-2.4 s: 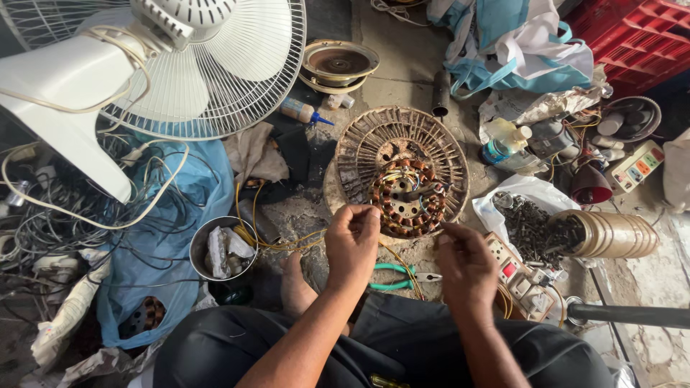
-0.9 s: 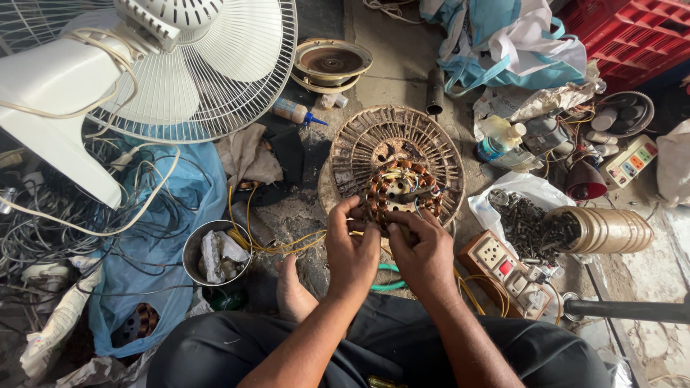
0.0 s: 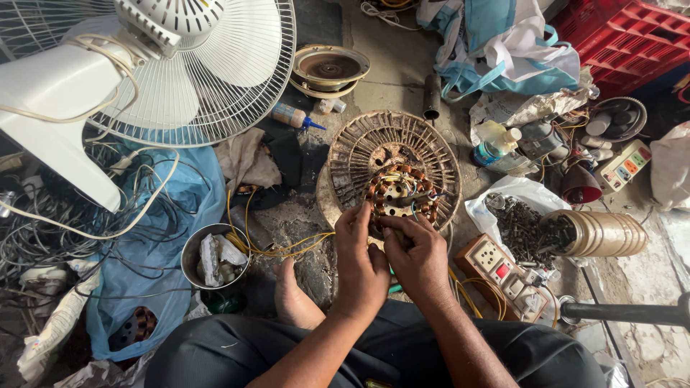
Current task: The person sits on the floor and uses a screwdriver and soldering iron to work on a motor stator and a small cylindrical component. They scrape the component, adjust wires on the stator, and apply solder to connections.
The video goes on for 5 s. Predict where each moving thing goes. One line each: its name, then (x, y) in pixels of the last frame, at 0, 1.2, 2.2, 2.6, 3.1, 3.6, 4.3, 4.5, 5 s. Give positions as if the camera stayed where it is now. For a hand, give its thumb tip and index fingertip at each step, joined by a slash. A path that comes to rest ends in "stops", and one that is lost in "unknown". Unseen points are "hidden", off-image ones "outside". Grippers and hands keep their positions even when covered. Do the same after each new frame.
yellow-handled screwdriver: (376, 385) (376, 385) (445, 336) (439, 229) (431, 224) (427, 222) (429, 222) (426, 222) (462, 264)
left hand: (371, 246)/(365, 200) (393, 320)/(388, 318) (328, 210)/(333, 205) (354, 202)/(361, 212) (358, 203)/(362, 208) (359, 202)/(363, 208) (358, 204)/(362, 210) (358, 203)/(362, 210) (359, 211)/(357, 212)
right hand: (389, 231)/(385, 217) (405, 314)/(399, 302) (417, 357)/(423, 347) (411, 217)/(420, 216) (398, 212)/(406, 211) (396, 209)/(400, 209) (396, 209)/(399, 209) (395, 209)/(398, 208) (429, 248)/(432, 247)

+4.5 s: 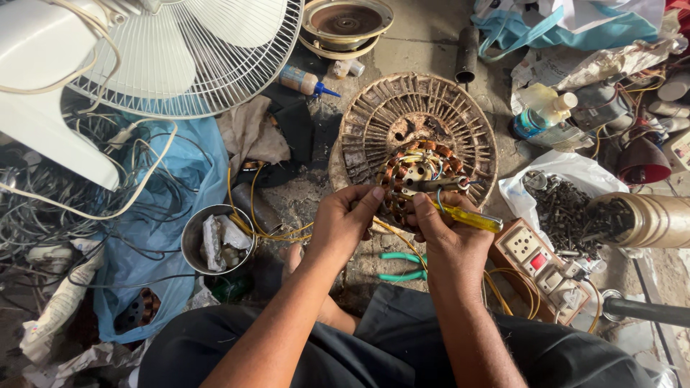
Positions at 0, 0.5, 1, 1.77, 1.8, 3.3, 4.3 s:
yellow-handled screwdriver: (459, 214) (499, 269) (497, 336) (481, 333) (480, 332) (678, 379) (475, 314)
small round yellow-rimmed tin: hidden (234, 212) hidden hidden hidden hidden (57, 294)
copper-wound motor stator with shaft: (423, 182) (424, 197) (433, 208) stops
left hand: (381, 189)/(386, 196) (382, 198)/(380, 198) (207, 208)/(202, 189) (247, 222)/(228, 224) (245, 223)/(229, 223) (212, 216)/(214, 218) (196, 237)/(200, 233)
right hand: (423, 198)/(427, 197) (461, 245)/(464, 244) (480, 313)/(483, 295) (462, 313)/(469, 301) (462, 313)/(468, 301) (658, 351)/(625, 361) (488, 335)/(487, 315)

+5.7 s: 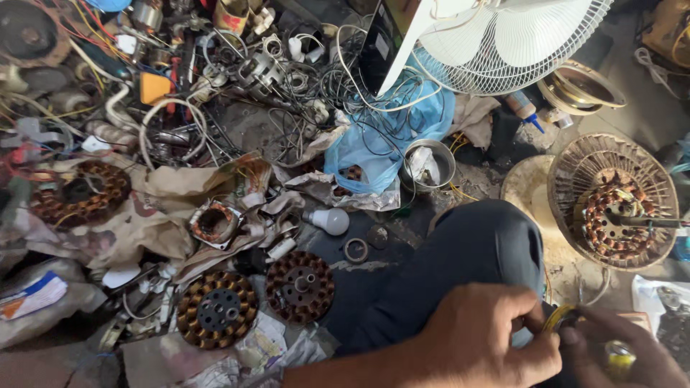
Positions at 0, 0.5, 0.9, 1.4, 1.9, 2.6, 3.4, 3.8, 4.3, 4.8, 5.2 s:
yellow-handled screwdriver: (618, 354) (494, 286) (420, 287) (465, 289) (484, 315) (496, 316) (527, 320) (505, 323) (511, 314) (413, 323) (408, 315)
small round yellow-rimmed tin: (561, 320) (406, 273) (402, 264) (403, 268) (393, 263) stops
small round grey paste tin: (377, 235) (377, 235) (377, 235) (377, 235) (341, 231) (305, 227) (441, 229) (452, 231) (450, 246) (369, 279) (375, 271)
left hand: (549, 347)/(529, 338) (394, 282)/(383, 291) (386, 277)/(378, 282) (385, 275)/(377, 282) (299, 209)/(299, 207) (307, 251)/(294, 211) (434, 251)/(422, 194) (451, 250)/(430, 204) (454, 273)/(432, 217) (373, 301)/(359, 247) (375, 291)/(367, 232)
right hand: (578, 334)/(586, 322) (457, 284)/(459, 285) (403, 301)/(411, 275) (438, 305)/(443, 303) (474, 322)/(484, 308) (579, 318)/(577, 306) (496, 301)/(537, 283) (476, 294)/(497, 285) (477, 291)/(497, 280) (400, 326)/(406, 304) (395, 325)/(404, 298)

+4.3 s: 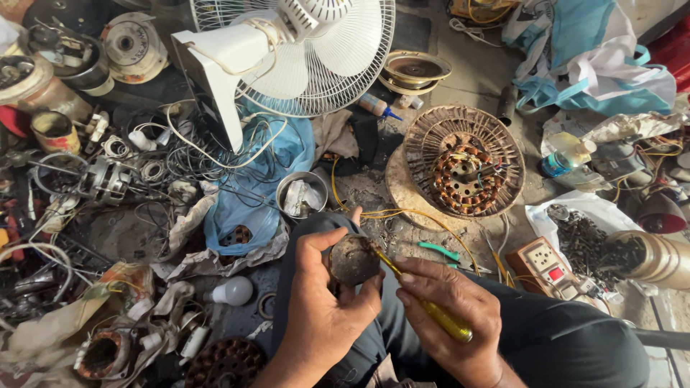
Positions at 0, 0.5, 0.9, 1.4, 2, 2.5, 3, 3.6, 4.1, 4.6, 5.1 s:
yellow-handled screwdriver: (429, 305) (359, 336) (360, 328) (362, 324) (379, 300) (376, 297) (376, 306) (368, 302) (380, 315) (382, 301) (385, 297)
small round grey paste tin: (354, 260) (306, 305) (310, 295) (312, 295) (289, 289) (258, 303) (269, 307) hidden hidden hidden hidden
left hand: (379, 279)/(344, 234) (321, 324)/(295, 277) (321, 314)/(300, 261) (327, 317)/(313, 268) (302, 312)/(284, 264) (262, 324)/(257, 280) (256, 323)/(261, 287) (343, 319)/(336, 269) (345, 313)/(336, 267) (334, 302)/(326, 267) (318, 290)/(326, 272)
right hand: (399, 291)/(408, 277) (350, 342)/(346, 320) (353, 340)/(349, 314) (352, 336)/(351, 313) (385, 301)/(374, 296) (391, 284)/(377, 294) (389, 288)/(379, 313) (374, 300)/(366, 321) (393, 311)/(374, 325) (386, 310)/(382, 302) (389, 306)/(385, 299)

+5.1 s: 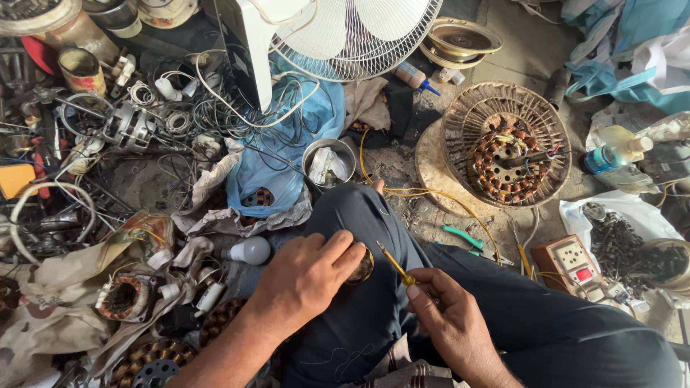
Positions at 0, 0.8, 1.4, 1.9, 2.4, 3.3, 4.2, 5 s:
yellow-handled screwdriver: (408, 279) (392, 257) (389, 257) (388, 256) (399, 259) (574, 251) (560, 219) (553, 219)
copper-wound motor stator with shaft: (508, 165) (508, 165) (508, 165) (508, 165) (508, 165) (508, 165) (516, 182) (513, 183)
left hand: (344, 263)/(354, 245) (345, 244)/(352, 235) (362, 248)/(353, 244) (348, 245)/(352, 230) (304, 249)/(337, 238) (485, 168)/(499, 155) (481, 173)/(510, 170) (506, 169)/(487, 154)
right hand: (412, 288)/(407, 281) (366, 282)/(378, 255) (365, 281)/(376, 256) (365, 281)/(374, 256) (377, 279)/(384, 256) (554, 243)/(559, 236) (529, 211)/(557, 195) (525, 210)/(553, 196)

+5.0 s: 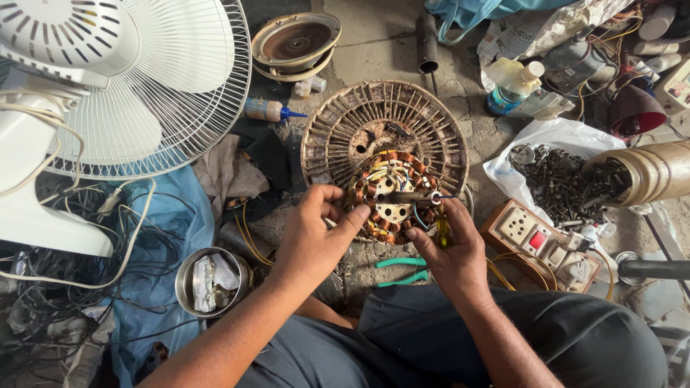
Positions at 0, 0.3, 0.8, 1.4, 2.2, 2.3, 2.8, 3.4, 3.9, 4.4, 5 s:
yellow-handled screwdriver: (442, 228) (444, 226) (445, 226) (446, 224) (447, 225) (447, 224) (473, 359) outside outside outside (365, 368)
left hand: (363, 213)/(342, 199) (357, 219)/(343, 197) (353, 224)/(355, 201) (361, 221)/(357, 205) (372, 215)/(370, 215) (363, 206)/(365, 197) (185, 230)/(198, 217) outside/(199, 372) outside outside outside
right hand: (411, 233)/(433, 200) (412, 233)/(433, 198) (412, 231)/(434, 199) (413, 232)/(434, 197) (413, 231)/(434, 197) (414, 230)/(433, 196) (526, 298)/(517, 306) outside outside/(400, 374) outside (374, 372)/(359, 356)

